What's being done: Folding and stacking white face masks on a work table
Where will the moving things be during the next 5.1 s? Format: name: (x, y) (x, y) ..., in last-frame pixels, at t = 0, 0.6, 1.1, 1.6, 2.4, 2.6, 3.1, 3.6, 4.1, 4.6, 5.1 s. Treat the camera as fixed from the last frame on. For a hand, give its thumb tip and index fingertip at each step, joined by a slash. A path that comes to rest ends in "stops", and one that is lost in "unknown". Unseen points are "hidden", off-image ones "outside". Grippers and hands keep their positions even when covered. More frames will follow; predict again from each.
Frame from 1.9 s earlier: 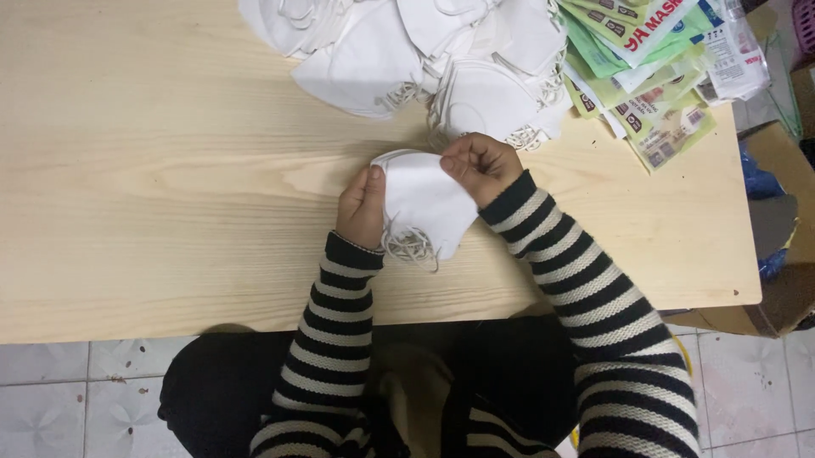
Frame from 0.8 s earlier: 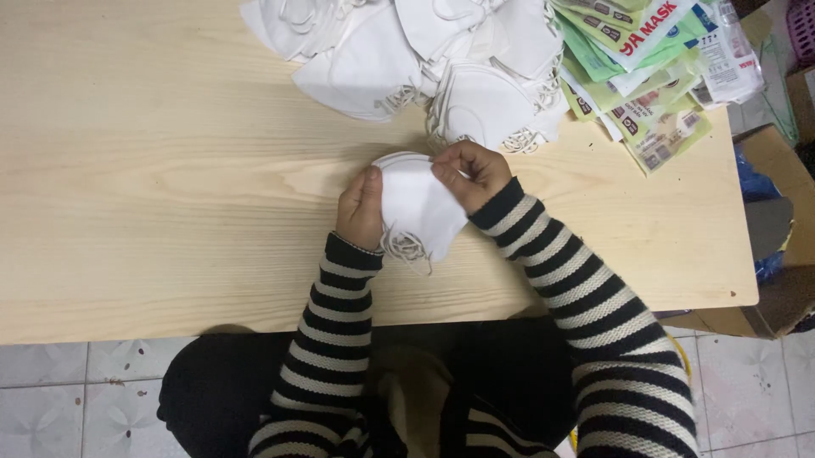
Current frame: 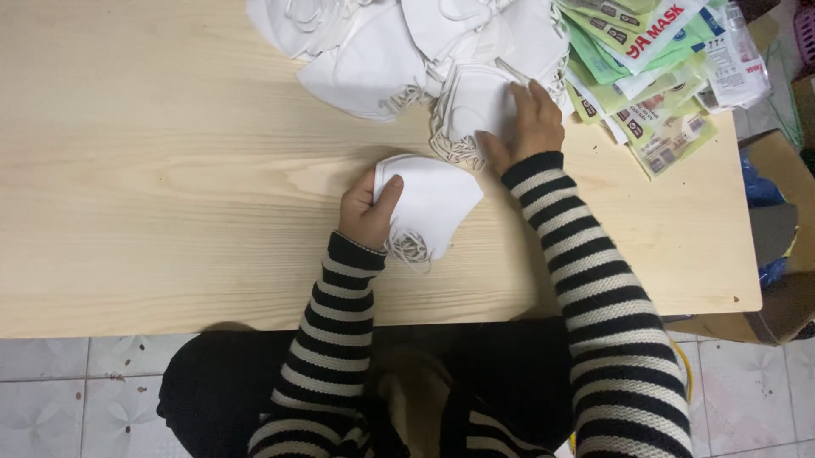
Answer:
white face mask: (485, 104) (490, 119) (442, 195) (432, 199) (435, 198) (435, 197) (434, 199) hidden hidden hidden hidden
white face mask: hidden hidden (490, 101) (490, 101) (475, 111) (479, 114) (491, 117) (444, 186) (440, 190) (461, 167) (428, 206)
left hand: (397, 177)/(402, 173) (397, 172)/(402, 172) (383, 166)/(397, 165) (397, 174)/(399, 163) (397, 174)/(398, 163) (396, 175)/(398, 163) (398, 174)/(399, 165) (386, 167)/(398, 169) (393, 174)/(403, 162) (395, 181)/(401, 165) (403, 177)/(407, 177)
right hand: (482, 133)/(514, 87) (524, 106)/(525, 102) (465, 160)/(464, 154) (457, 154)/(454, 155) (499, 123)/(512, 95) (503, 118)/(513, 99) (521, 117)/(537, 90) (468, 172)/(467, 154) (464, 176)/(463, 161) (494, 143)/(493, 136) (444, 181)/(446, 177)

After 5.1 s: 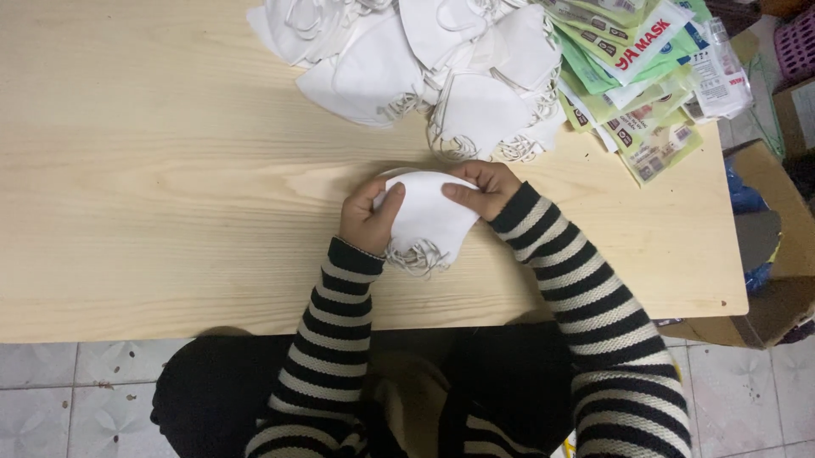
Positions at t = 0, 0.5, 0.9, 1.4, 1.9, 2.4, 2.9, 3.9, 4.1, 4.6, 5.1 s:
white face mask: (428, 211) (435, 203) (432, 191) (406, 190) hidden hidden hidden hidden hidden hidden hidden
white face mask: (484, 111) (484, 111) (477, 118) (476, 166) (442, 197) (436, 199) (443, 197) hidden hidden hidden hidden
white face mask: hidden hidden hidden (487, 104) (487, 104) (487, 104) (487, 104) (445, 191) (439, 196) (447, 190) (439, 190)
left hand: (403, 183)/(407, 184) (401, 184)/(403, 176) (388, 181)/(400, 176) (378, 180)/(392, 188) (384, 173)/(406, 189) (388, 182)/(396, 202) (394, 181)/(400, 199) (387, 171)/(406, 158) (397, 180)/(399, 171) (403, 180)/(405, 172) (395, 180)/(392, 163)
right hand: (444, 187)/(445, 183) (481, 136)/(516, 82) (499, 121)/(509, 100) (489, 146)/(498, 121) (453, 174)/(456, 157) (464, 149)/(467, 139) (481, 135)/(512, 83) (465, 170)/(464, 167) (454, 175)/(456, 174) (482, 127)/(517, 77) (524, 107)/(532, 96)

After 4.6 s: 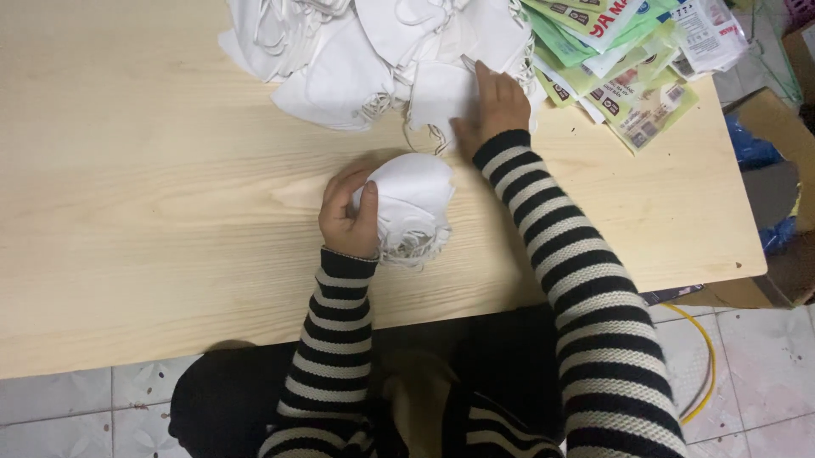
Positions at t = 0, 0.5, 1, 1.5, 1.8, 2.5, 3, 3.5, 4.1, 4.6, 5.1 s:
stack of white face masks: (410, 214) (407, 213) (410, 215) (405, 216) (406, 219) (404, 221) (392, 224) (429, 125) (440, 117) stops
white face mask: (443, 97) (455, 98) (417, 192) (412, 200) (411, 195) (407, 196) (309, 184) (349, 184) (383, 186) (379, 188) (390, 194)
white face mask: hidden hidden hidden hidden hidden hidden hidden hidden (454, 126) (458, 142) (441, 145)
left hand: (370, 186)/(372, 177) (365, 186)/(361, 170) (356, 179)/(364, 169) (360, 179)/(372, 174) (360, 183)/(370, 180) (365, 184)/(371, 185) (275, 181)/(307, 177) (301, 173)/(312, 175) (341, 173)/(352, 180) (335, 172)/(349, 179) (348, 175)/(360, 179)
right hand: (453, 120)/(481, 65) (483, 96)/(490, 84) (439, 170)/(441, 148) (432, 175)/(436, 162) (435, 158)/(436, 148) (428, 156)/(428, 150) (388, 226)/(388, 154) (448, 132)/(462, 71) (471, 114)/(477, 94) (462, 136)/(473, 107) (459, 121)/(466, 114)

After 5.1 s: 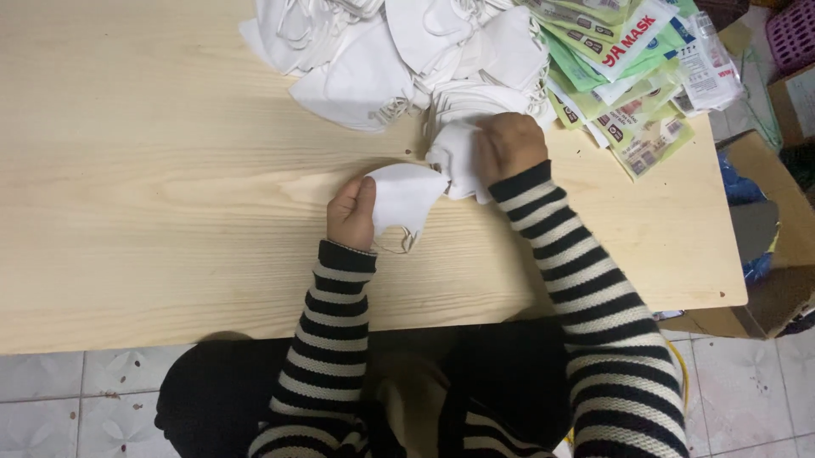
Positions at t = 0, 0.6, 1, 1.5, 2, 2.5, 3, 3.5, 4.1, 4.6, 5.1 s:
white face mask: (405, 198) (409, 217) (414, 223) (421, 218) (422, 219) (416, 216) (412, 224) (415, 223) (418, 220) (418, 219) (399, 214)
white face mask: (461, 155) (434, 222) (434, 224) (431, 213) (432, 214) (424, 210) hidden hidden hidden hidden hidden
white face mask: hidden (485, 142) (485, 142) (485, 142) (485, 142) (482, 156) (445, 217) (435, 218) (434, 211) (432, 209) hidden
white face mask: hidden hidden hidden hidden hidden hidden (483, 139) (483, 139) (483, 139) (474, 147) (455, 203)
left hand: (366, 176)/(377, 181) (395, 189)/(409, 185) (405, 199)/(413, 189) (394, 193)/(404, 187) (396, 193)/(405, 188) (385, 189)/(393, 184) (391, 193)/(401, 186) (397, 191)/(409, 188) (393, 192)/(402, 191) (393, 188)/(402, 185) (383, 190)/(389, 188)
right hand: (481, 134)/(489, 128) (427, 191)/(430, 181) (422, 188)/(427, 178) (475, 160)/(489, 117) (473, 165)/(484, 123) (480, 144)/(494, 132) (431, 209)/(437, 197) (416, 205)/(427, 197) (464, 164)/(480, 113) (493, 125)/(494, 118) (452, 174)/(456, 157)

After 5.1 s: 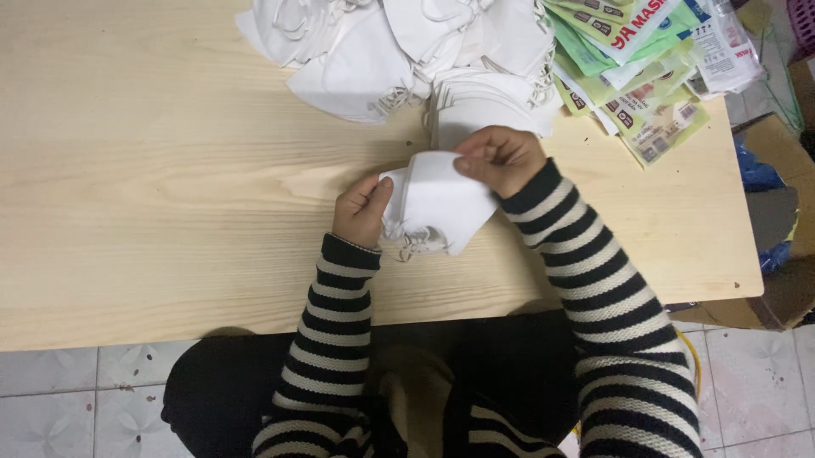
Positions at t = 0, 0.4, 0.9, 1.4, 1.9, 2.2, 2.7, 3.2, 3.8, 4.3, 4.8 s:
white face mask: (399, 209) (415, 214) (413, 214) (413, 217) (422, 218) (423, 219) (423, 220) (424, 219) (422, 221) (420, 221) (417, 216)
white face mask: (447, 200) (424, 210) (417, 210) (416, 214) (426, 213) (428, 212) (429, 214) (430, 213) (428, 214) (424, 215) hidden
white face mask: hidden (472, 130) (472, 130) (472, 130) (472, 130) (472, 130) (472, 130) (463, 152) (452, 157) hidden (419, 203)
left hand: (382, 185)/(389, 183) (385, 176)/(401, 181) (381, 173)/(400, 185) (390, 177)/(402, 177) (396, 192)/(392, 161) (395, 196)/(407, 181) (397, 196)/(407, 181) (397, 194)/(406, 180) (398, 192)/(406, 179) (394, 186)/(406, 179) (394, 181)/(399, 178)
right hand: (451, 167)/(454, 149) (430, 179)/(434, 169) (422, 178)/(424, 172) (411, 197)/(412, 163) (450, 152)/(461, 114) (470, 157)/(487, 106) (472, 159)/(492, 113) (482, 140)/(490, 122) (460, 157)/(469, 138) (473, 136)/(481, 136) (429, 196)/(438, 197)

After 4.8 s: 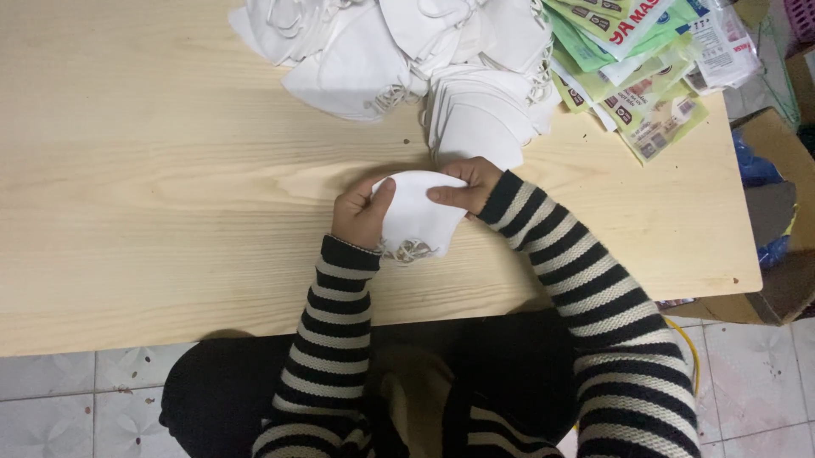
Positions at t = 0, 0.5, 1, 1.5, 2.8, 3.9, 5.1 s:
white face mask: (481, 134) (481, 134) (484, 126) (426, 215) (424, 209) hidden hidden
white face mask: hidden hidden hidden (484, 124) (465, 137) (426, 214) (427, 209)
white face mask: hidden hidden hidden hidden hidden (481, 119) (467, 132)
right hand: (428, 195)/(437, 196) (473, 155)/(494, 110) (511, 106)/(514, 104) (425, 185)/(428, 179) (484, 134)/(489, 121) (424, 177)/(426, 173) (494, 115)/(495, 110)

